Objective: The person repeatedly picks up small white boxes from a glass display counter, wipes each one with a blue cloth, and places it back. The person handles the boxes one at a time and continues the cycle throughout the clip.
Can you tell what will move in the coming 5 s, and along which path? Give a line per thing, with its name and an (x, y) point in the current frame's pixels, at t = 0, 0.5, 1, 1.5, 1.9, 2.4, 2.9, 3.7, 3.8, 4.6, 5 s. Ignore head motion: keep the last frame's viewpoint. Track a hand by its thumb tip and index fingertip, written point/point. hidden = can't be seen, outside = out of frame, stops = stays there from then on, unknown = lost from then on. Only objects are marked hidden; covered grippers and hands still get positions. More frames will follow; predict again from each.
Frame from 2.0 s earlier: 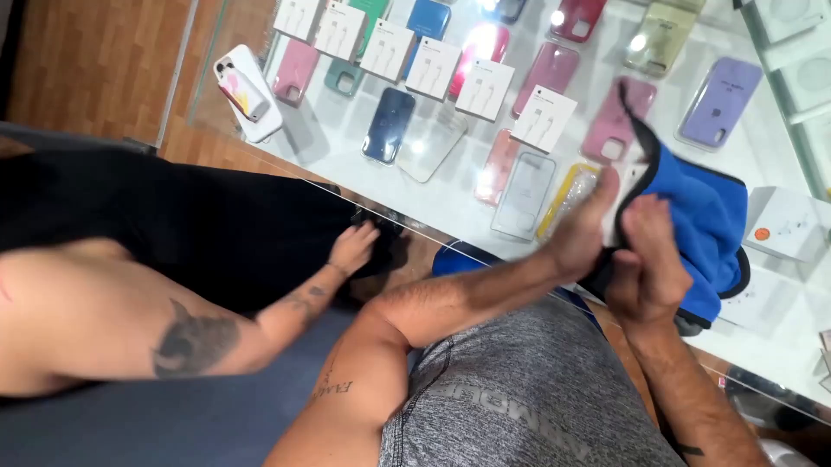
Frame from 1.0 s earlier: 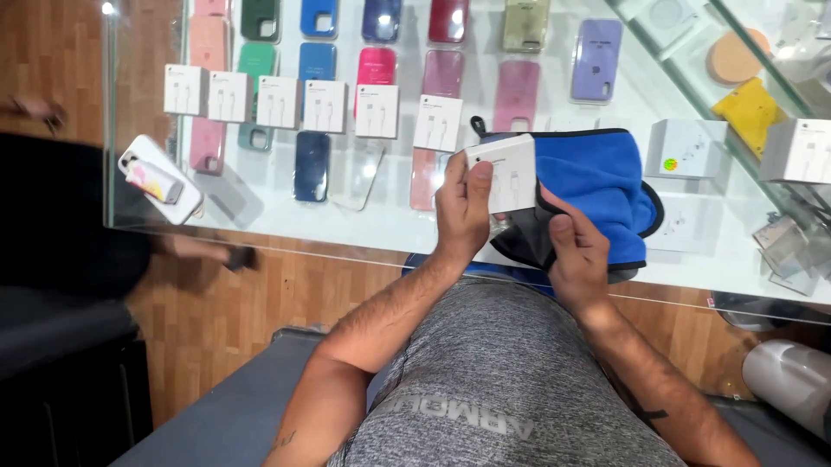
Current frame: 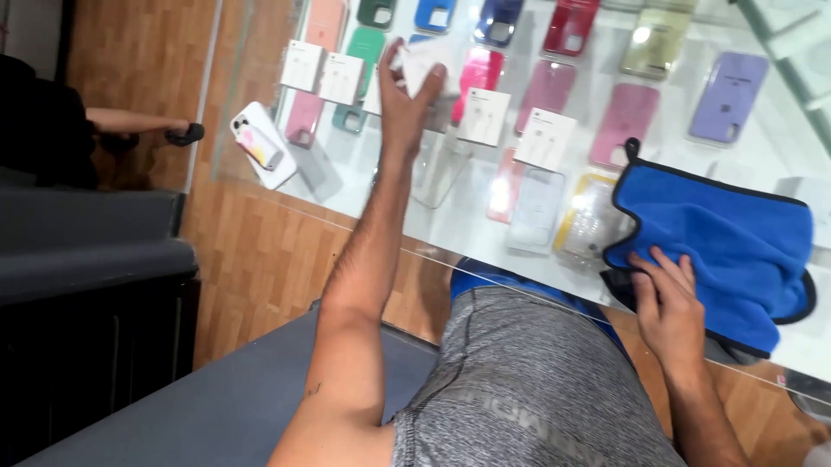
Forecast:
blue cloth with black trim: (712, 253) (690, 233) (692, 246) (712, 260) (715, 257) (728, 257) (723, 252) (741, 256) (734, 254) (739, 259) (743, 262)
small white cable box: (423, 67) outside (317, 7) stops
small white cable box: outside outside outside outside outside outside (584, 215) (618, 224) (618, 228) (614, 255) (616, 232)
left hand: (438, 68)/(400, 40) outside (328, 7)/outside (323, 3)/outside (518, 135)/(518, 117) (717, 267)/(728, 263) (573, 206)/(583, 169) (617, 209)/(666, 196) (611, 202)/(676, 199) (627, 220)/(669, 229) (623, 214)/(662, 213)
right hand: (640, 276)/(630, 264) (640, 270)/(632, 262) (643, 271)/(634, 265) (642, 277)/(635, 269) outside outside (651, 279)/(666, 255) (668, 275)/(676, 238) (641, 288)/(648, 250) (679, 261)/(673, 224) (679, 271)/(693, 233)

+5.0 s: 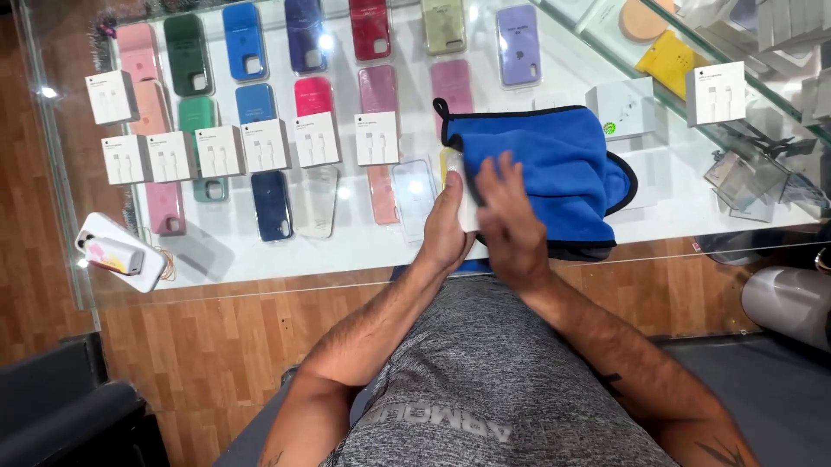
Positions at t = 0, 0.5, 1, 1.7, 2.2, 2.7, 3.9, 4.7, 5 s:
blue cloth with black trim: (539, 179) (549, 177) (548, 180) (505, 185) (507, 175) (507, 175) (578, 182) (567, 183) (570, 184)
small white cable box: (462, 195) (475, 191) (464, 172) (316, 174) (149, 79) (151, 76) hidden (148, 78) (148, 78)
small white cable box: (717, 92) (717, 92) (717, 92) hidden hidden hidden (740, 74) (418, 178) (424, 178)
left hand: (444, 179)/(477, 165) (452, 180)/(480, 166) (445, 168)/(441, 144) (345, 184)/(309, 155) (169, 76)/(134, 78) (169, 83)/(141, 83) (513, 190)/(519, 180) (386, 179)/(394, 137) (403, 184)/(419, 137)
right hand: (482, 212)/(477, 176) (510, 197)/(499, 163) (517, 200)/(511, 181) (444, 229)/(443, 210) unknown

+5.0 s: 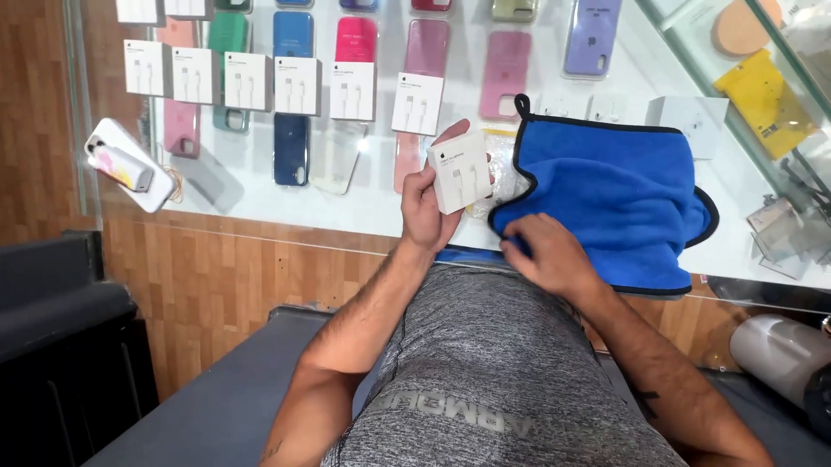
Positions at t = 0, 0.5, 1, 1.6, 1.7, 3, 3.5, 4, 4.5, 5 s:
blue cloth with black trim: (608, 205) (617, 198) (612, 205) (599, 200) (599, 194) (606, 204) (598, 200) (566, 197) (581, 202) (571, 205)
small white cable box: (461, 171) (510, 211) (513, 213) hidden hidden (531, 163) (502, 161) outside stops
left hand: (434, 168)/(463, 120) (494, 188)/(523, 170) (502, 185)/(532, 174) (483, 162)/(517, 145) (477, 152)/(515, 139) (519, 163)/(520, 123) (531, 200)/(490, 116) outside (285, 10)/outside (335, 72)/(330, 58)
right hand: (501, 246)/(505, 235) (564, 195)/(545, 181) (561, 192)/(548, 177) (495, 210)/(492, 191) (495, 210)/(489, 190) (579, 177)/(548, 152) (548, 188)/(541, 180) (509, 220)/(500, 206) (515, 226)/(508, 208) outside

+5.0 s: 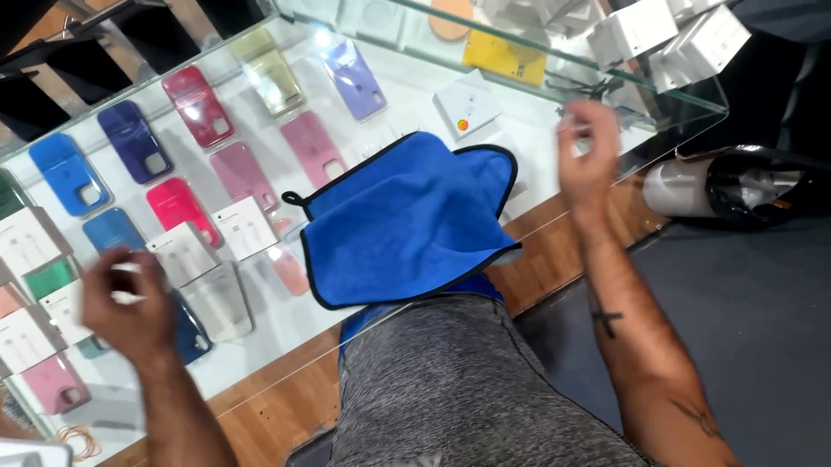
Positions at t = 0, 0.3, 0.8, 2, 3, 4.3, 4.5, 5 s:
blue cloth with black trim: (406, 221) (406, 221) (400, 220) (422, 196) (359, 269) (387, 218) (386, 217) (386, 211)
small white cable box: (634, 30) (643, 27) (624, 23) (245, 328) (319, 293) (338, 281) (342, 279) (356, 261)
left hand: (140, 257)/(126, 250) (309, 271)/(304, 269) (360, 270)/(360, 266) (224, 331)/(219, 286) (291, 305)/(308, 250) (320, 277)/(338, 235) (324, 275)/(338, 230) (339, 254)/(343, 218)
right hand: (569, 120)/(567, 108) (640, 50)/outside (611, 57)/(642, 9) (348, 240)/(344, 231) (331, 329)/(308, 283) (368, 298)/(352, 278) (371, 296)/(351, 273) (375, 288)/(358, 267)

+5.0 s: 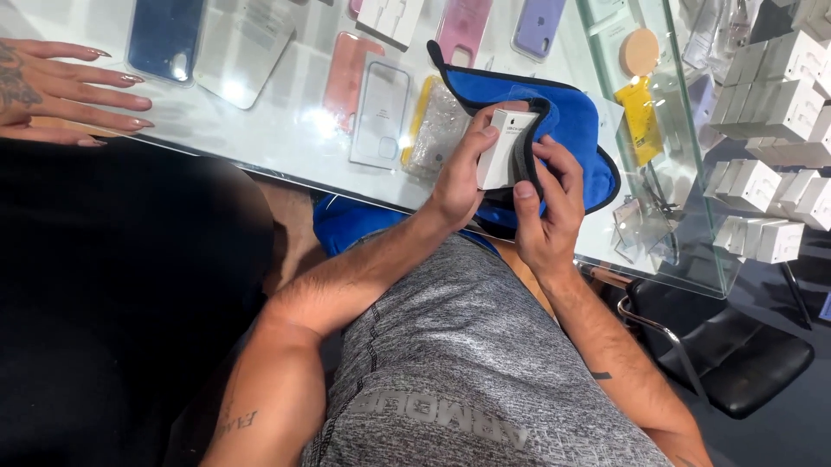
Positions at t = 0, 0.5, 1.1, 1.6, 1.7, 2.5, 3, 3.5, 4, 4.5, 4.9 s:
blue cloth with black trim: (552, 136) (573, 140) (608, 142) (640, 137) (631, 141) (623, 143) (624, 143) (585, 166) (573, 175) (566, 173) (552, 172)
small white cable box: (505, 148) (513, 143) (526, 95) (537, 114) (540, 121) (528, 88) (532, 71) (572, 112) (519, 123) (519, 78) outside
left hand: (488, 128)/(516, 104) (492, 126)/(520, 93) (491, 76)/(528, 68) (531, 103)/(536, 93) (539, 101)/(540, 95) (496, 50)/(530, 29) (506, 46)/(530, 1) (582, 165)/(603, 76) (503, 104)/(493, 56) (527, 114)/(501, 12) outside
right hand: (522, 182)/(524, 151) (560, 173)/(565, 123) (535, 165)/(530, 133) (562, 112)/(580, 72) (577, 107)/(589, 73) (623, 109)/(585, 78) (537, 145)/(560, 84) (548, 146)/(535, 129) (527, 155)/(540, 147) (519, 159)/(525, 148) (484, 175)/(489, 149)

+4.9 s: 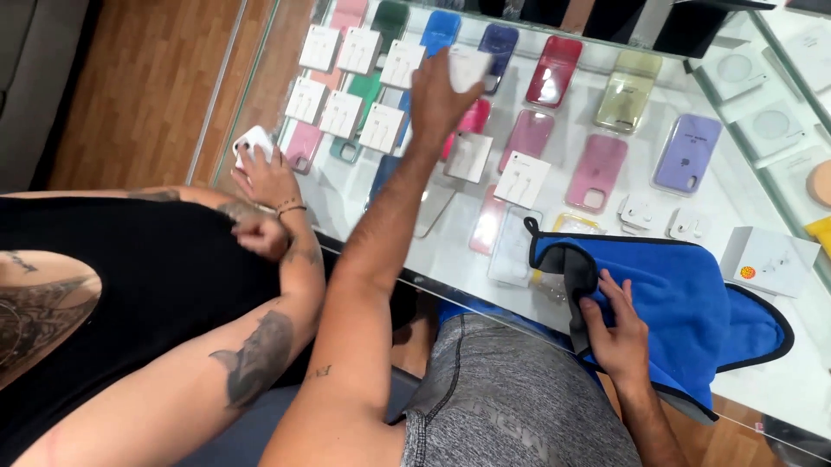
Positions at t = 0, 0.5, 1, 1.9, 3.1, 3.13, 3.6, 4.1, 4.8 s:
blue cloth with black trim: (662, 311) (658, 310) (675, 306) (688, 321) (678, 308) (672, 304) (682, 305) (680, 333) (687, 341)
small white cable box: (469, 69) (444, 69) (437, 74) stops
small white cable box: hidden hidden outside outside (538, 279) (543, 282) (600, 276) (615, 288) (617, 296)
left hand: (485, 83)/(450, 53) (464, 83)/(434, 66) (543, 138)/(526, 117) (618, 319)/(616, 312) (512, 248)/(545, 234) (518, 250)/(549, 237) (569, 242)/(597, 249) (578, 262)/(595, 248) (585, 281)/(610, 266)
right hand: (587, 305)/(596, 281) (591, 302)/(597, 280) (639, 295)/(641, 277) outside (651, 259)/(641, 259) (666, 262)/(652, 260) (571, 327)/(573, 307) (596, 331)/(591, 307) (607, 311)/(630, 276)

